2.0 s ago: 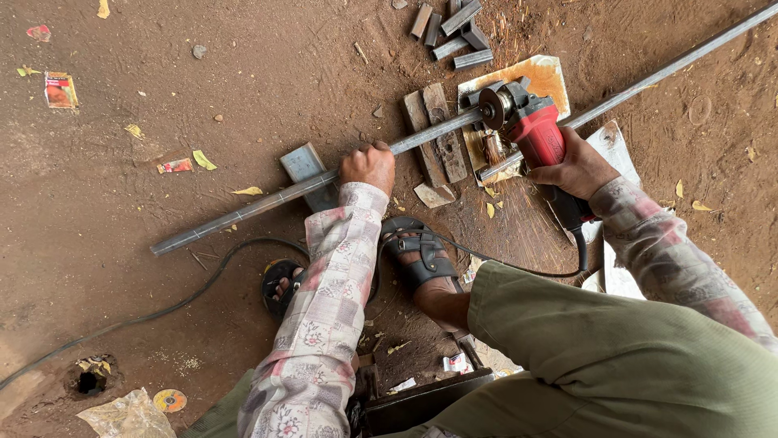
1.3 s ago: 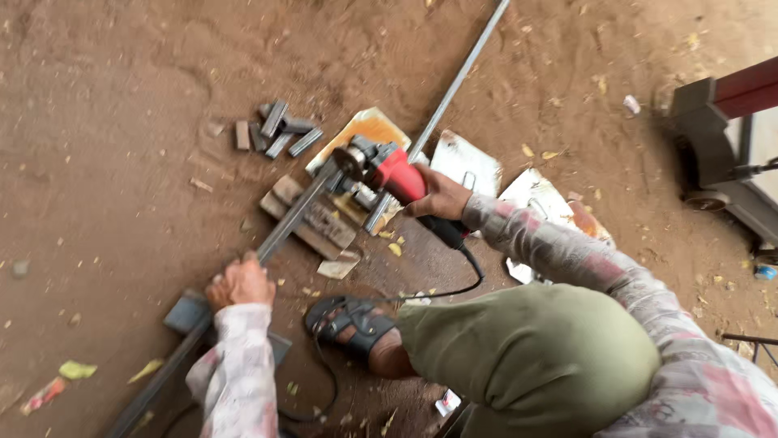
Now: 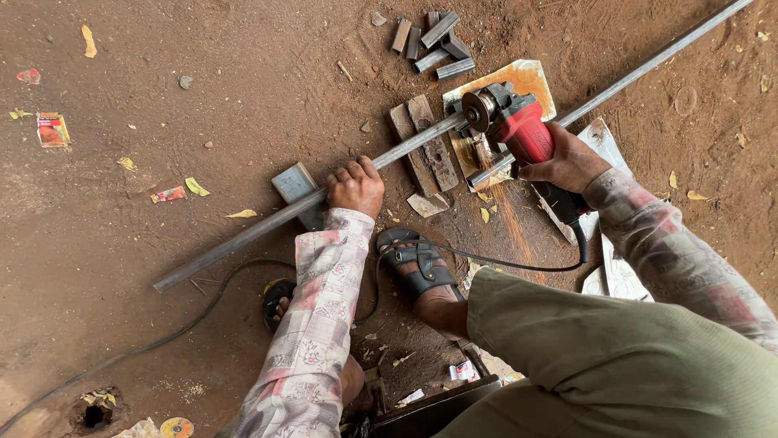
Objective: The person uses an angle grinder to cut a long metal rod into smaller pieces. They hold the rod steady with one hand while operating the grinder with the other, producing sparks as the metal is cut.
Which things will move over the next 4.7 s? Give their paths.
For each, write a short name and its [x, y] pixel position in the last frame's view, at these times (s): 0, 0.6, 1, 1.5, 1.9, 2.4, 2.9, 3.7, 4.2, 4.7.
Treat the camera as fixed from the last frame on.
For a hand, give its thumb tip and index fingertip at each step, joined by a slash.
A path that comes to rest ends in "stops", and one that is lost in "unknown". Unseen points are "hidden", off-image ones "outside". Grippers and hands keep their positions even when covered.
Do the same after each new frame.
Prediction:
red angle grinder: [525, 139] [524, 135] [527, 138] [525, 136] [527, 138] [532, 148] [527, 155] [524, 138] [476, 141] [465, 117]
square metal rod: [323, 195] [321, 194] [321, 193] [321, 193] [322, 196] [320, 200] [318, 200] [318, 198] [371, 201] [353, 184]
left hand: [363, 170]/[357, 158] [364, 168]/[357, 156] [362, 168]/[356, 156] [364, 168]/[357, 155] [367, 170]/[358, 158] [364, 169]/[357, 160] [363, 175]/[355, 168] [360, 174]/[353, 168] [384, 198]/[373, 190] [369, 181]/[357, 174]
right hand: [521, 177]/[531, 133] [519, 175]/[529, 129] [520, 177]/[530, 134] [517, 176]/[529, 133] [521, 176]/[531, 134] [522, 187]/[533, 140] [521, 193]/[534, 147] [517, 179]/[526, 132] [431, 132]/[425, 84] [438, 139]/[437, 90]

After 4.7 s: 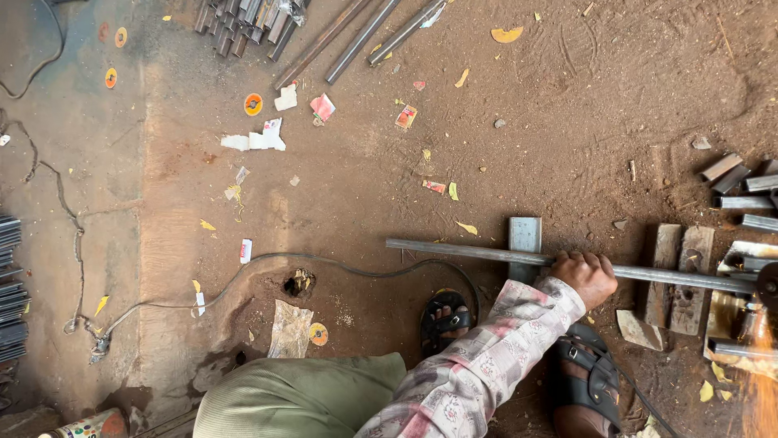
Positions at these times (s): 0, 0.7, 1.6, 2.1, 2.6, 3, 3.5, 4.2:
red angle grinder: [770, 287] outside outside outside outside outside outside outside
square metal rod: [583, 266] [525, 251] [534, 255] [539, 234] [546, 247] stops
left hand: [602, 274]/[594, 261] [584, 260]/[578, 256] [590, 272]/[580, 262] [582, 250]/[588, 239] [582, 249]/[589, 236] [581, 254]/[582, 240] [585, 251]/[583, 244] [587, 251]/[585, 241]
right hand: [717, 286]/[746, 245] [777, 379]/outside outside outside outside [776, 383]/outside outside outside

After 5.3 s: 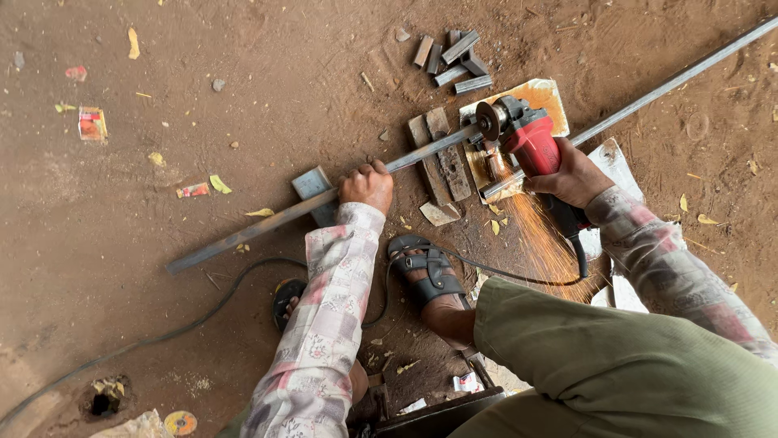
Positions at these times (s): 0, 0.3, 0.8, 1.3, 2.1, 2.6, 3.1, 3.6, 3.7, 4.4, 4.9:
red angle grinder: [535, 150] [537, 183] [590, 157] [546, 183] [552, 183] [554, 179] [542, 180] [537, 177] [538, 176] [537, 166] [543, 163]
square metal rod: [345, 190] [366, 190] [364, 167] [349, 195] [361, 209] [350, 191] [358, 192] [356, 192] [357, 191] [356, 195] [350, 188]
left hand: [378, 179]/[371, 170] [385, 180]/[383, 175] [387, 171]/[388, 159] [403, 182]/[391, 163] [408, 188]/[400, 181] [386, 191]/[383, 178] [387, 181]/[381, 173] [383, 187]/[382, 169] [384, 186]/[382, 169] [388, 190]/[384, 175] [391, 186]/[387, 167]
right hand: [530, 188]/[541, 149] [537, 216]/[555, 178] [572, 192]/[585, 156] [539, 212]/[545, 178] [541, 214]/[548, 181] [545, 211]/[553, 172] [535, 214]/[548, 175] [530, 211]/[545, 166] [531, 211]/[545, 165] [531, 198]/[541, 161] [531, 202]/[543, 165]

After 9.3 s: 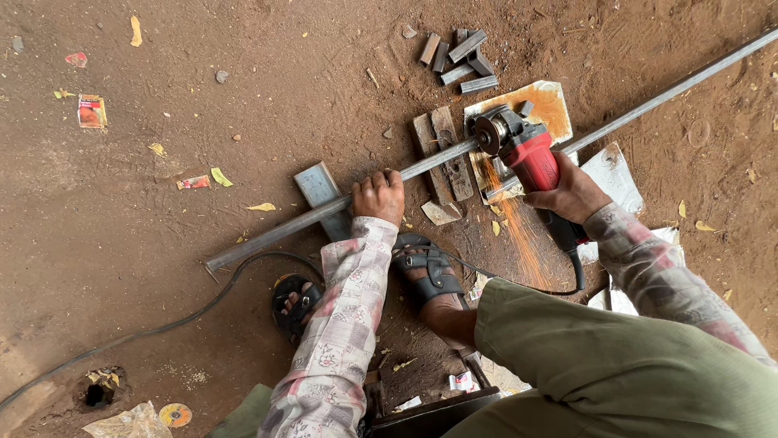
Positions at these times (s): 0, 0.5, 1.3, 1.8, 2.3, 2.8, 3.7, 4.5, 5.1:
left hand: [388, 178]/[386, 177] [389, 176]/[387, 176] [391, 174]/[388, 172] [391, 177]/[389, 175] [391, 194]/[380, 189] [382, 176]/[378, 161] stops

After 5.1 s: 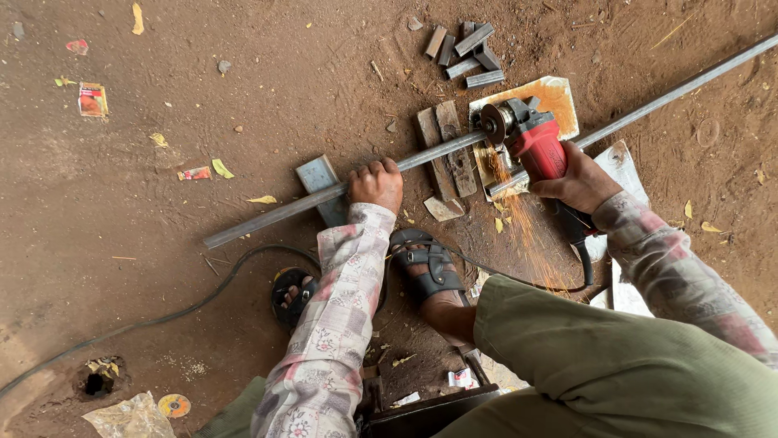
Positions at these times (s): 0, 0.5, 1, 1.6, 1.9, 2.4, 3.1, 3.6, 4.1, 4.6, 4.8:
red angle grinder: [541, 155] [550, 159] [546, 171] [542, 176] [539, 166] [537, 158] [538, 163] [539, 165] [563, 177] [572, 161] [568, 164]
square metal rod: [357, 184] [360, 181] [359, 189] [359, 190] [359, 191] [359, 190] [359, 189] [358, 189] [364, 184] [376, 172] [377, 172]
right hand: [530, 190]/[542, 152] [537, 196]/[547, 155] [536, 207]/[551, 162] [532, 211]/[547, 173] [530, 201]/[544, 162] [529, 195]/[542, 154] [530, 200]/[543, 164] [530, 202]/[545, 165] [552, 209]/[561, 175] [561, 192]/[570, 159] [557, 193]/[566, 159]

